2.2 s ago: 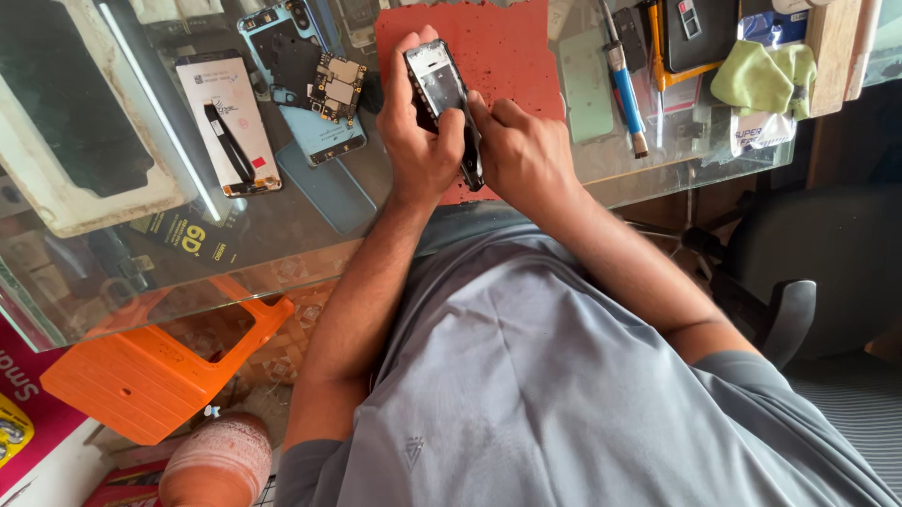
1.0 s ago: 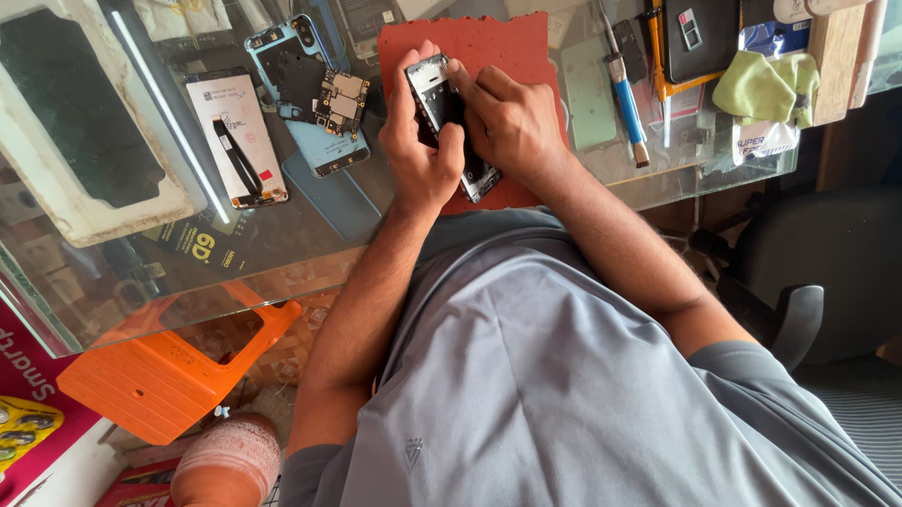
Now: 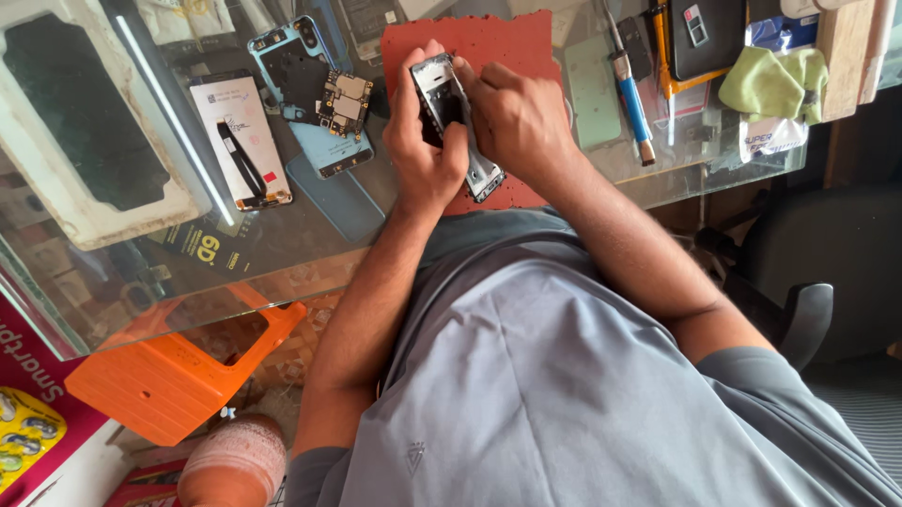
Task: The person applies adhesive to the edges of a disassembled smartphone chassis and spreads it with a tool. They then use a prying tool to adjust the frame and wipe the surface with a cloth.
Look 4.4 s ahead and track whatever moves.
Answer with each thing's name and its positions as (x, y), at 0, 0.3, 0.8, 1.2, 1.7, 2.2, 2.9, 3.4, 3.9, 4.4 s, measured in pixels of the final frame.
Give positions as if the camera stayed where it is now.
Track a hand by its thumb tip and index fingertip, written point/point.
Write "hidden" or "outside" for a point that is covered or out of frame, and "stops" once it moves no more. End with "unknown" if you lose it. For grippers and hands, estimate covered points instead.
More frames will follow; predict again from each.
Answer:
right hand: (473, 101)/(458, 59) (477, 95)/(457, 54) (491, 141)/(472, 110) (536, 212)/(500, 173) (527, 214)/(502, 169) (498, 158)/(475, 107) (524, 223)/(501, 174) (486, 150)/(469, 92) (481, 142)/(467, 85) (521, 220)/(500, 166)

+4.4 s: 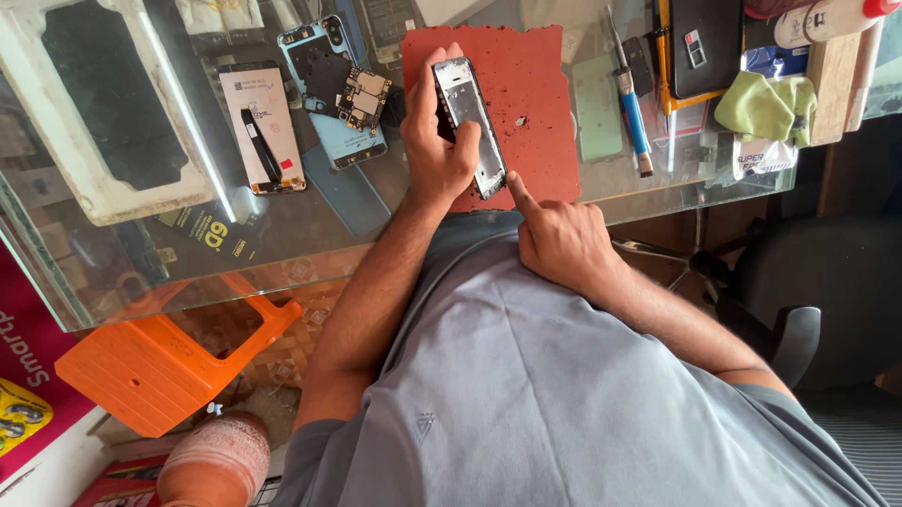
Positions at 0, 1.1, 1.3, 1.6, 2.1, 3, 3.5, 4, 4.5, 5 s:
right hand: (531, 220)/(514, 167) (487, 117)/(480, 62) (514, 175)/(501, 121) (523, 195)/(507, 141) (529, 207)/(512, 154) (477, 124)/(463, 68) (480, 121)/(464, 68) (481, 124)/(470, 65) (483, 125)/(470, 69) (499, 140)/(492, 84)

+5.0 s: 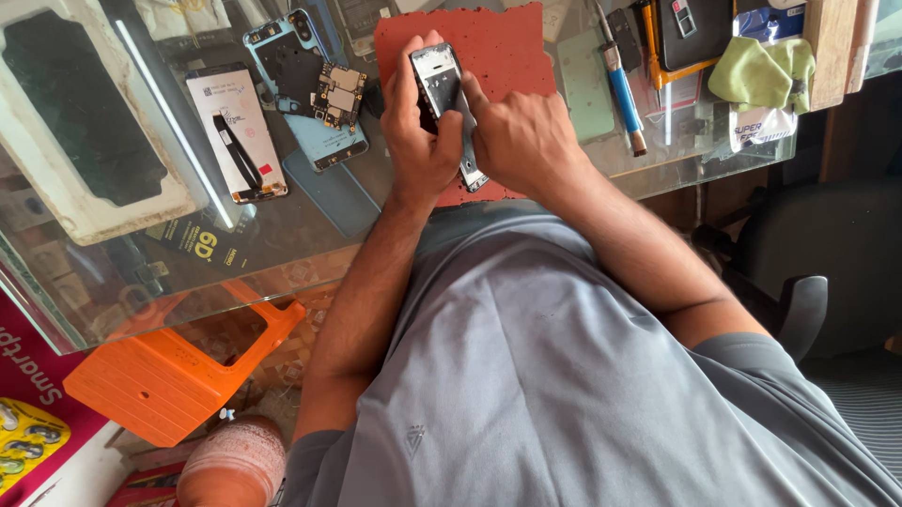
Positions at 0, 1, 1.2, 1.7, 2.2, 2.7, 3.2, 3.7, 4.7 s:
disassembled smartphone chassis: (448, 115) (451, 113) (449, 113) (451, 114) (449, 112) (444, 113) (434, 147) (436, 171) (447, 173)
left hand: (446, 108)/(409, 41) (441, 107)/(409, 38) (445, 109)/(409, 39) (440, 110)/(410, 40) (438, 110)/(405, 38) (436, 115)/(405, 51) (444, 146)/(378, 86) (446, 184)/(391, 148) (450, 203)/(407, 154)
right hand: (483, 127)/(471, 69) (517, 196)/(500, 143) (479, 119)/(469, 62) (523, 204)/(501, 152) (506, 167)/(490, 130) (544, 181)/(521, 152) (534, 181)/(513, 141) (508, 169)/(489, 126) (520, 195)/(498, 154)

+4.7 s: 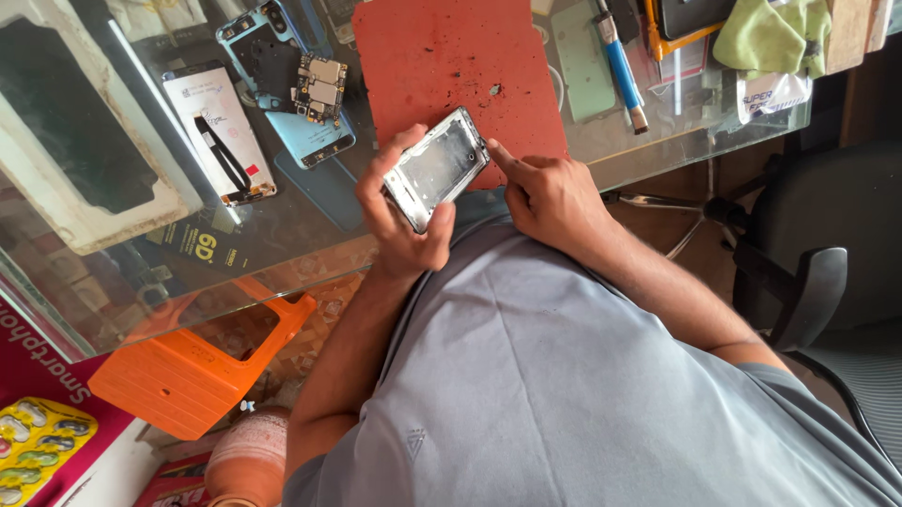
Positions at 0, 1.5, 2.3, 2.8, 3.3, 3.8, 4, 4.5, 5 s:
disassembled smartphone chassis: (434, 168) (420, 152) stops
left hand: (441, 198)/(390, 151) (404, 175)/(393, 153) stops
right hand: (517, 184)/(491, 142) (495, 157)/(474, 108) (496, 159)/(474, 107) (493, 156)/(474, 109) (493, 155)/(475, 108) (489, 154)/(470, 107) (495, 156)/(475, 107) (495, 156)/(479, 109) (489, 155)/(471, 104)

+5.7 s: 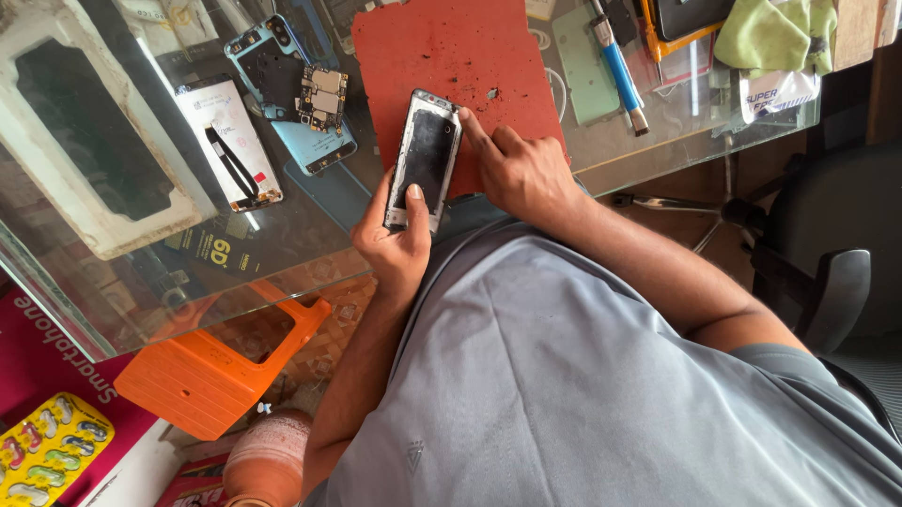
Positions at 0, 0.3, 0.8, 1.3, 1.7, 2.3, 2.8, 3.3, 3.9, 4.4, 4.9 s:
disassembled smartphone chassis: (424, 161) (446, 167) (444, 118) (445, 122) (445, 122) (439, 120) (436, 119) (436, 126) (436, 128) (432, 127) (411, 114)
left hand: (413, 189)/(400, 164) (447, 194)/(434, 179) (456, 125)/(441, 137) (456, 125)/(438, 133) (456, 124)/(439, 128) (450, 124)/(437, 133) (445, 121)/(439, 126) (446, 126)/(437, 127) (443, 127)/(434, 136) (439, 126)/(431, 140) (424, 120)/(415, 120)
right hand: (487, 157)/(466, 109) (499, 166)/(482, 116) (500, 143)/(477, 100) (476, 110)/(456, 60) (468, 112)/(456, 59) (477, 141)/(463, 94) (490, 141)/(466, 100) (477, 132)/(458, 79) (487, 150)/(464, 103) (525, 213)/(495, 174) (539, 188)/(507, 147)

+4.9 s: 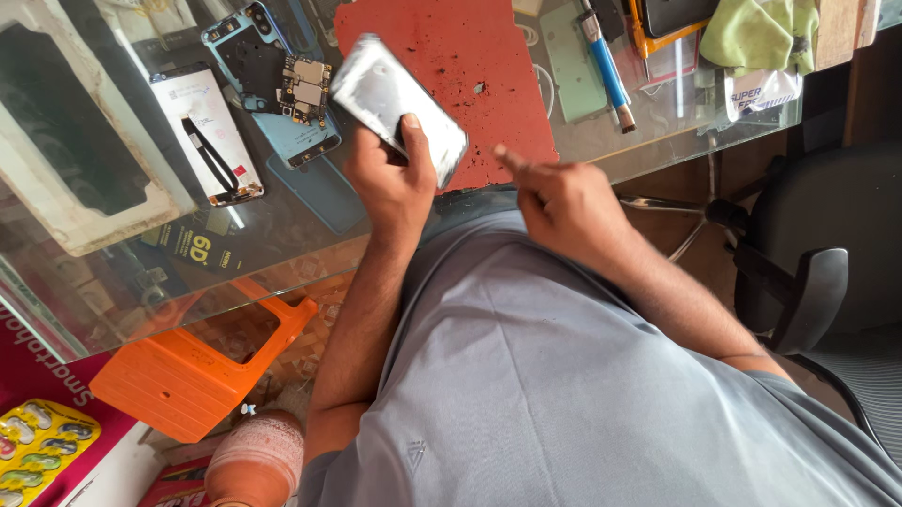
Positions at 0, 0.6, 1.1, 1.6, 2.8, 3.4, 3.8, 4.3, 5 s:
disassembled smartphone chassis: (399, 111) (404, 126) stops
left hand: (411, 118)/(402, 117) (424, 120)/(366, 104) (426, 117)/(347, 87) (425, 117)/(363, 92) stops
right hand: (528, 188)/(497, 146) (481, 119)/(457, 74) (480, 123)/(457, 75) (476, 124)/(451, 71) (485, 122)/(465, 70) stops

